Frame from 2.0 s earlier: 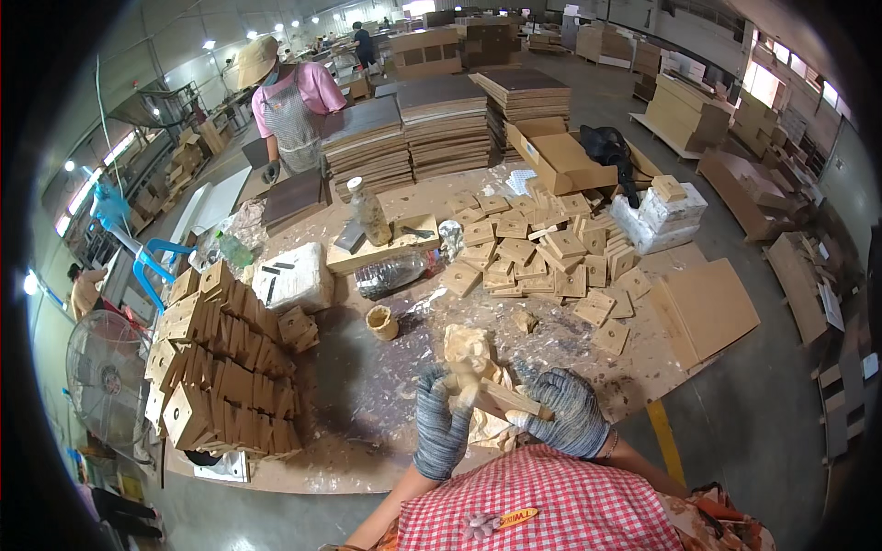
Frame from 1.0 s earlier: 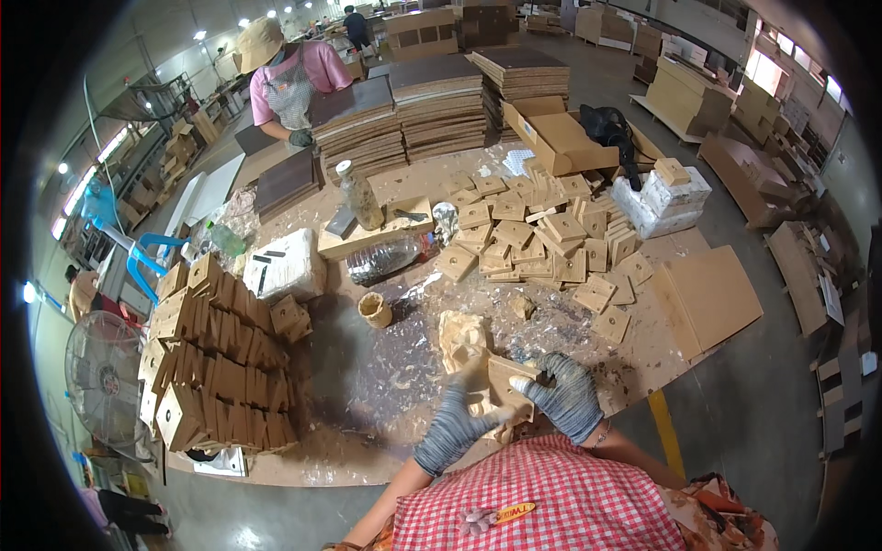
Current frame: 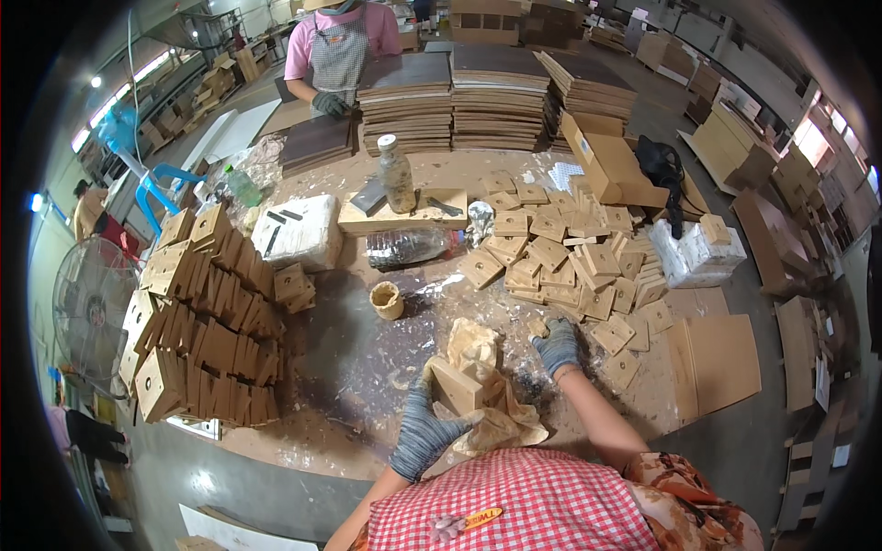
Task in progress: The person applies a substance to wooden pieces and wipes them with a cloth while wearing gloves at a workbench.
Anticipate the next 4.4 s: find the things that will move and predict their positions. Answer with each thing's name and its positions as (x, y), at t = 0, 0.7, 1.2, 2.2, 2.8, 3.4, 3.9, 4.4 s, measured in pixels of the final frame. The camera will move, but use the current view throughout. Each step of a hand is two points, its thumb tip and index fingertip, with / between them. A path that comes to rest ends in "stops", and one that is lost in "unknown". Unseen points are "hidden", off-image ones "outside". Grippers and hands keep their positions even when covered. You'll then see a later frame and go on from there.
square wooden block: (453, 386) (461, 370) (460, 375) (462, 377) (453, 377) (465, 383) (486, 403) (497, 402)
small putty-stained wad: (539, 328) (511, 379) (521, 357) (502, 385) (499, 372) (532, 369) (547, 386) (541, 396)
left hand: (482, 418)/(434, 365) (488, 401)/(439, 344) (487, 406)/(434, 348) (491, 408)/(440, 347) (483, 404)/(433, 353) (462, 388)/(464, 365) (470, 383)/(496, 379) (484, 382)/(505, 393)
right hand: (533, 339)/(546, 325) (513, 402)/(510, 372) (545, 361)/(528, 349) (513, 408)/(496, 389) (509, 397)/(498, 377) (552, 378)/(540, 358) (564, 375)/(552, 365) (532, 415)/(539, 394)

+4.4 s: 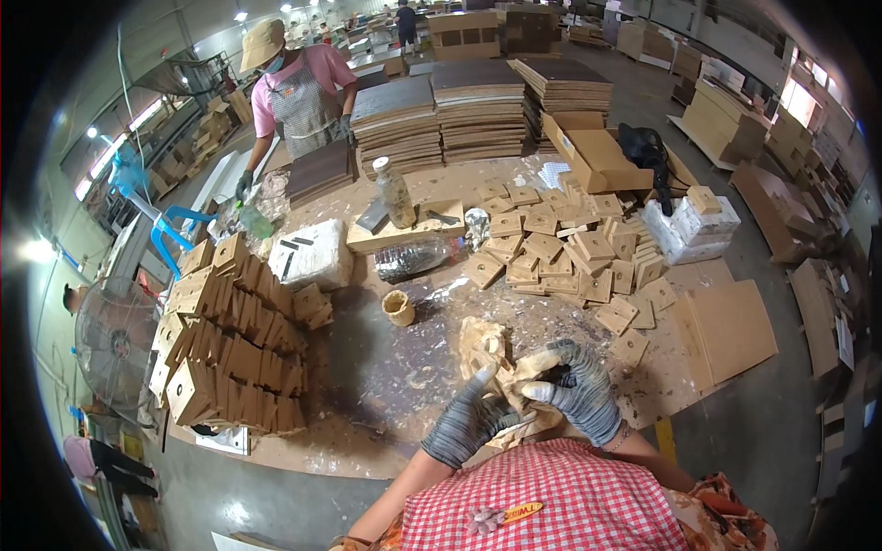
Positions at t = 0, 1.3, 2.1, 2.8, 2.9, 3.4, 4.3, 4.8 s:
square wooden block: (503, 384) (496, 393) (455, 388) (438, 388) stops
left hand: (486, 365)/(512, 377) (476, 364)/(502, 378) (470, 403)/(448, 383) (446, 396)/(431, 377) stops
right hand: (531, 386)/(536, 367) (550, 358)/(552, 346) (461, 375)/(463, 368) (420, 306)/(415, 298) (418, 305)/(416, 301) (407, 305)/(408, 303) (430, 314)/(424, 308) (431, 297)/(429, 301)

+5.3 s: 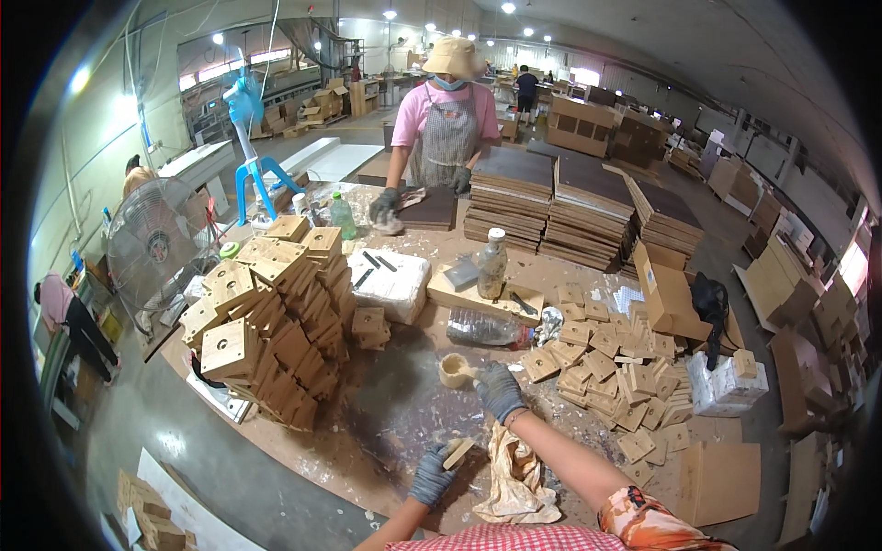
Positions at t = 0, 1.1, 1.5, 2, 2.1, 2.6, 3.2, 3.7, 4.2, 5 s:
square wooden block: (458, 453) (455, 452) (447, 444) (516, 468) (518, 477) stops
flat wooden applicator stick: (470, 372) (531, 440) (570, 464) (569, 484) (566, 492) (555, 488) (541, 490) (545, 490) (547, 487) (554, 488)
left hand: (460, 460)/(457, 443) (460, 460)/(458, 444) (453, 456)/(445, 436) (510, 475)/(511, 451) (509, 484)/(516, 463) (501, 483)/(510, 468) (513, 492)/(512, 465) (516, 490)/(512, 465) (519, 491)/(516, 452) (516, 493)/(514, 460)
right hand: (480, 384)/(477, 374) (545, 438)/(536, 435) (577, 466)/(574, 456) (579, 498)/(577, 494) (581, 501)/(577, 497) (563, 501)/(554, 497) (554, 497)/(548, 493) (552, 500)/(547, 495) (546, 503)/(544, 498) (563, 498)/(557, 491)

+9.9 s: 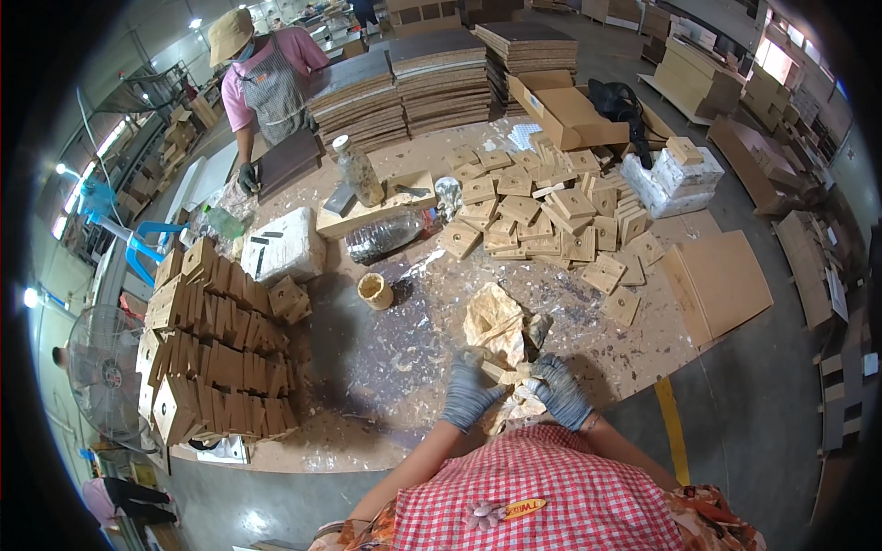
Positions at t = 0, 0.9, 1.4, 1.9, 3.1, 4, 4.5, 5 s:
square wooden block: (493, 371) (493, 372) (494, 371) (493, 371) (492, 372) (482, 369) (452, 368) (453, 367)
large stained cream cloth: (502, 342) (502, 342) (502, 342) (502, 342) (502, 342) (502, 342) (500, 355) (484, 364)
flat wooden applicator stick: (513, 377) (518, 370) (519, 371) (509, 383) (524, 326) hidden hidden hidden
left hand: (511, 387)/(489, 357) (509, 385)/(488, 357) (509, 385)/(487, 356) (514, 385)/(495, 356) (515, 384)/(480, 345) (508, 380)/(452, 340) (480, 377)/(437, 350) (482, 379)/(442, 356)
right hand: (529, 384)/(527, 371) (534, 377)/(536, 369) (533, 381)/(534, 369) (526, 388)/(523, 375) (532, 337)/(530, 328) (418, 258)/(417, 244) (518, 357)/(523, 350) (463, 370)/(467, 360)

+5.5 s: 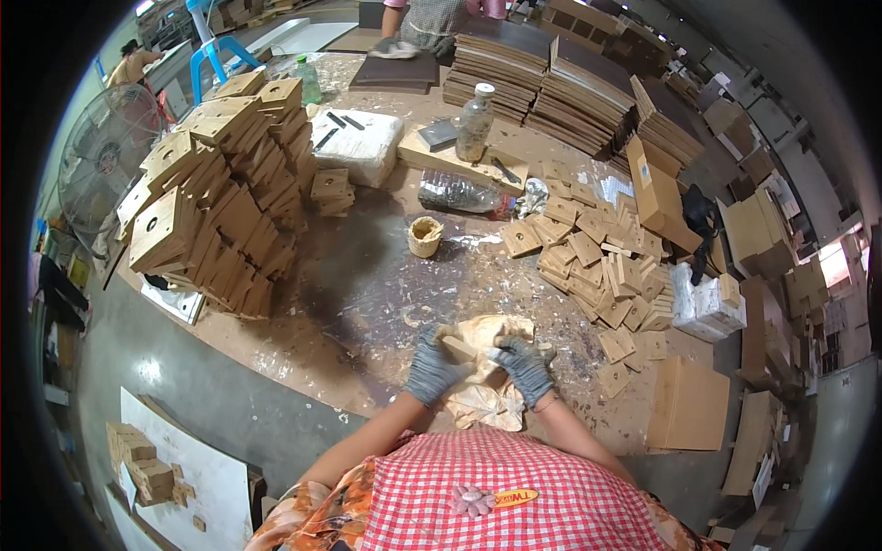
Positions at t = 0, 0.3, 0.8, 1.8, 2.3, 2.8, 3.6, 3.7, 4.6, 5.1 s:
square wooden block: (459, 351) (462, 350) (462, 342) (482, 364) (486, 357) (486, 359) (480, 355) (484, 354) (518, 367) (502, 349)
large stained cream cloth: (489, 365) (493, 362) (491, 360) (510, 351) (521, 355) (527, 365) (496, 384) (495, 382) (487, 378) (487, 378)
left hand: (475, 364)/(458, 337) (480, 361)/(459, 336) (479, 357)/(453, 313) (498, 399)/(482, 318) (507, 389)/(476, 310) (476, 340)/(482, 345) (459, 341)/(473, 347) (463, 341)/(473, 347) (476, 340)/(495, 341) (479, 351)/(477, 317)
right hand: (489, 354)/(492, 348) (496, 352)/(498, 346) (501, 342)/(503, 331) (517, 366)/(518, 352) (522, 368)/(524, 355) (548, 359)/(545, 350) (504, 375)/(501, 356) (498, 383)/(495, 361) (528, 390)/(545, 365) (512, 367)/(530, 354)

